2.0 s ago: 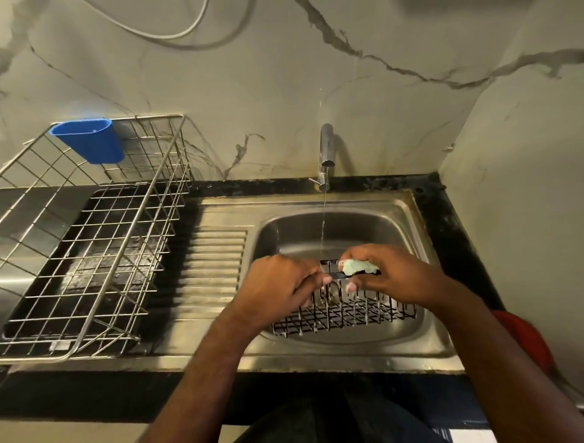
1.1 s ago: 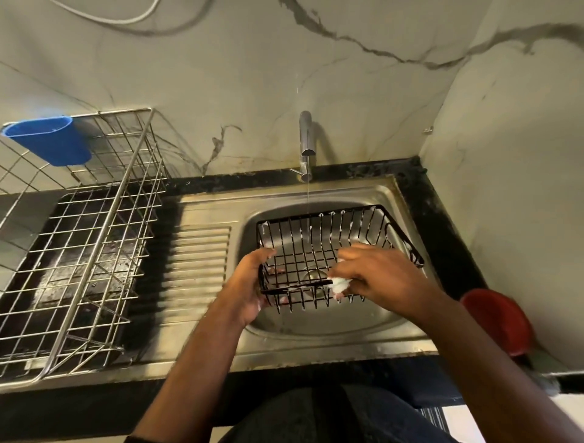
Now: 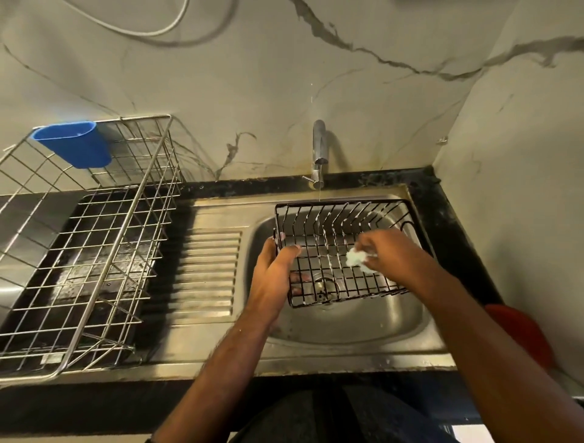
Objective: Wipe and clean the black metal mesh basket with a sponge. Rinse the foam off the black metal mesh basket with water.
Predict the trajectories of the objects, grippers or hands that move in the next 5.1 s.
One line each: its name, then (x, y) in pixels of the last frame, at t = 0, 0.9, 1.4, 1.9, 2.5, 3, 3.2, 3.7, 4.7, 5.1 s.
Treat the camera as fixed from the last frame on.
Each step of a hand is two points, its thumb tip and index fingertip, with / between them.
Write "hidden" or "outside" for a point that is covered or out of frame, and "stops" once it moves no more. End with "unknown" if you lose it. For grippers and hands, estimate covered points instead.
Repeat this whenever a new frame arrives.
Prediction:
black wire mesh basket: (339, 251) (368, 262) (412, 269) (380, 264) (308, 250) (307, 237) (317, 228) (328, 227) (318, 229) (315, 225)
pale green sponge: (358, 259) (409, 227) (524, 314) (506, 306) (486, 296) hidden hidden hidden hidden hidden
left hand: (301, 244)/(289, 233) (325, 248)/(321, 237) (402, 254)/(377, 232) (367, 249)/(348, 231) (299, 241)/(283, 231) (312, 232)/(290, 216) (323, 234)/(306, 211) (331, 234)/(319, 207) (327, 235)/(303, 197) (322, 233)/(299, 197)
right hand: (361, 260)/(352, 250) (411, 232)/(407, 215) (522, 320)/(520, 305) (450, 282)/(446, 277) (325, 187)/(316, 188) (312, 177)/(306, 174) (319, 174)/(312, 176) (309, 172)/(308, 185) (328, 190)/(323, 194) (316, 182)/(310, 182)

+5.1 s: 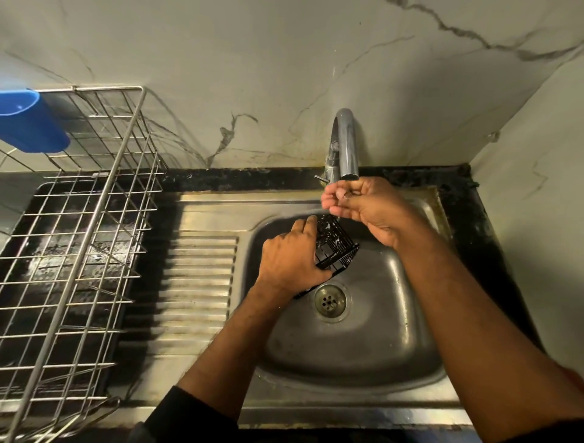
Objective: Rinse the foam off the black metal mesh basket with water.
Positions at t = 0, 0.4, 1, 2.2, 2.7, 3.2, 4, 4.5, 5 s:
black wire mesh basket: (330, 248) (333, 250) (325, 236) (331, 228) (329, 233) (331, 239) (327, 234) (320, 229) (304, 231)
left hand: (340, 261)/(312, 209) (341, 262)/(317, 206) (332, 258)/(298, 202) (343, 242)/(307, 189) (337, 252)/(308, 201) (337, 255)/(311, 212) (333, 250)/(306, 203) (331, 248)/(297, 205) (321, 234)/(284, 215)
right hand: (335, 194)/(327, 194) (341, 182)/(331, 193) (341, 183)/(330, 189) (363, 174)/(348, 184) (339, 178)/(337, 177) (331, 181)/(324, 195) (348, 176)/(334, 187) (354, 180)/(340, 197) (341, 180)/(328, 188)

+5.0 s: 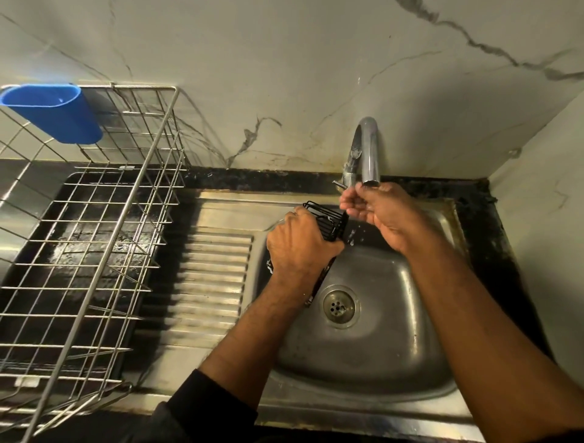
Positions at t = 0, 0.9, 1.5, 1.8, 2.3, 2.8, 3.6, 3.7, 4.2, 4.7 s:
black wire mesh basket: (321, 234) (339, 253) (323, 262) (314, 260) (295, 263) (296, 252) (289, 246) (289, 248) (302, 258) (309, 256)
left hand: (337, 238)/(302, 217) (356, 230)/(329, 224) (309, 219)/(285, 240) (272, 235)/(256, 255) (236, 262)/(234, 280) (264, 290)/(229, 242) (268, 301)/(235, 249) (265, 303)/(235, 253) (271, 298)/(247, 258) (274, 311)/(248, 261)
right hand: (361, 186)/(347, 193) (401, 219)/(386, 222) (375, 212)/(364, 219) (373, 238)/(382, 227) (361, 246)/(355, 235) (363, 223)/(358, 217) (353, 209)/(350, 211) (353, 209)/(350, 212) (374, 211)/(371, 206) (386, 214)/(384, 199)

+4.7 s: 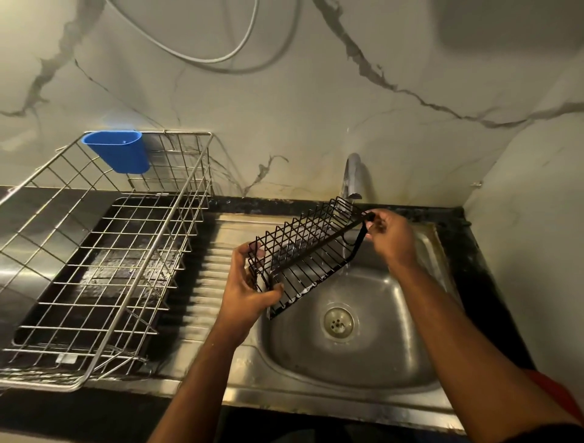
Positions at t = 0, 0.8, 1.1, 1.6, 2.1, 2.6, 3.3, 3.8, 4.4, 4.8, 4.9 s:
black wire mesh basket: (308, 254) (304, 257) (306, 255) (308, 260) (315, 258) (314, 262) (312, 265) (323, 264) (334, 258) (325, 261) (322, 261)
left hand: (279, 294)/(260, 253) (279, 303)/(258, 256) (280, 301)/(258, 255) (276, 303)/(261, 256) (282, 301)/(270, 254) (281, 301)/(269, 257) (274, 303)/(265, 261) (284, 301)/(277, 258) (288, 279)/(285, 239) (280, 278)/(279, 244) (273, 279)/(275, 244)
right hand: (370, 224)/(369, 213) (369, 224)/(369, 212) (373, 221)/(373, 209) (376, 227)/(375, 214) (386, 230)/(383, 214) (388, 232)/(388, 214) (381, 231)/(383, 212) (395, 233)/(393, 215) (409, 241)/(408, 224) (399, 234)/(399, 223) (393, 233)/(393, 223)

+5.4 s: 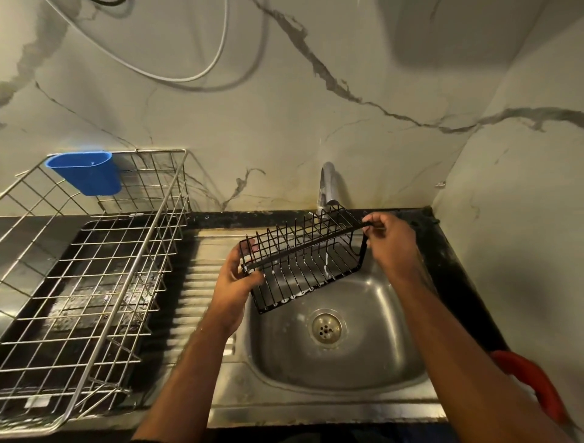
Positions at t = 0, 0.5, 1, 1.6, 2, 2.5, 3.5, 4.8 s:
black wire mesh basket: (303, 258) (299, 259) (293, 261) (303, 259) (319, 257) (311, 252) (310, 256) (327, 262)
left hand: (260, 284)/(257, 247) (258, 284)/(252, 247) (247, 289)/(245, 251) (254, 286)/(256, 247) (273, 271)/(274, 242) (260, 253)/(259, 231) (253, 239)/(256, 231) (326, 234)/(331, 219)
right hand: (370, 230)/(367, 219) (366, 231)/(364, 218) (359, 232)/(356, 219) (369, 233)/(367, 221) (384, 234)/(382, 223) (372, 235)/(372, 225) (373, 238)/(374, 226) (330, 235)/(346, 221)

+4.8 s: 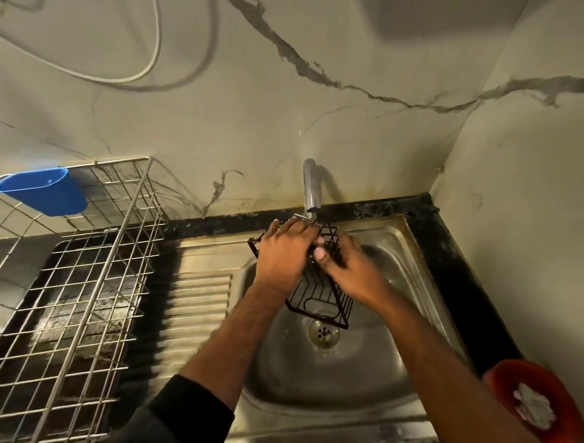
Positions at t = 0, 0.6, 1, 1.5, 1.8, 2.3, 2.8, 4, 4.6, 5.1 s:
black wire mesh basket: (312, 276) (317, 274) (322, 272) (326, 269) (337, 270) (342, 267) (349, 269) (346, 260) (329, 259) (324, 259)
left hand: (310, 244)/(315, 226) (328, 252)/(327, 230) (319, 244)/(288, 215) (287, 253)/(288, 264) (297, 253)/(300, 263) (300, 250)/(303, 257) (308, 250)/(309, 256) (302, 252)/(305, 251) (286, 254)/(288, 251) (283, 255)/(284, 252)
right hand: (312, 250)/(332, 227) (332, 255)/(328, 232) (343, 247)/(344, 228) (358, 245)/(359, 219) (371, 244)/(371, 221) (377, 250)/(380, 221) (387, 251)/(392, 222) (379, 247)/(381, 219) (363, 251)/(363, 220) (357, 247)/(359, 219)

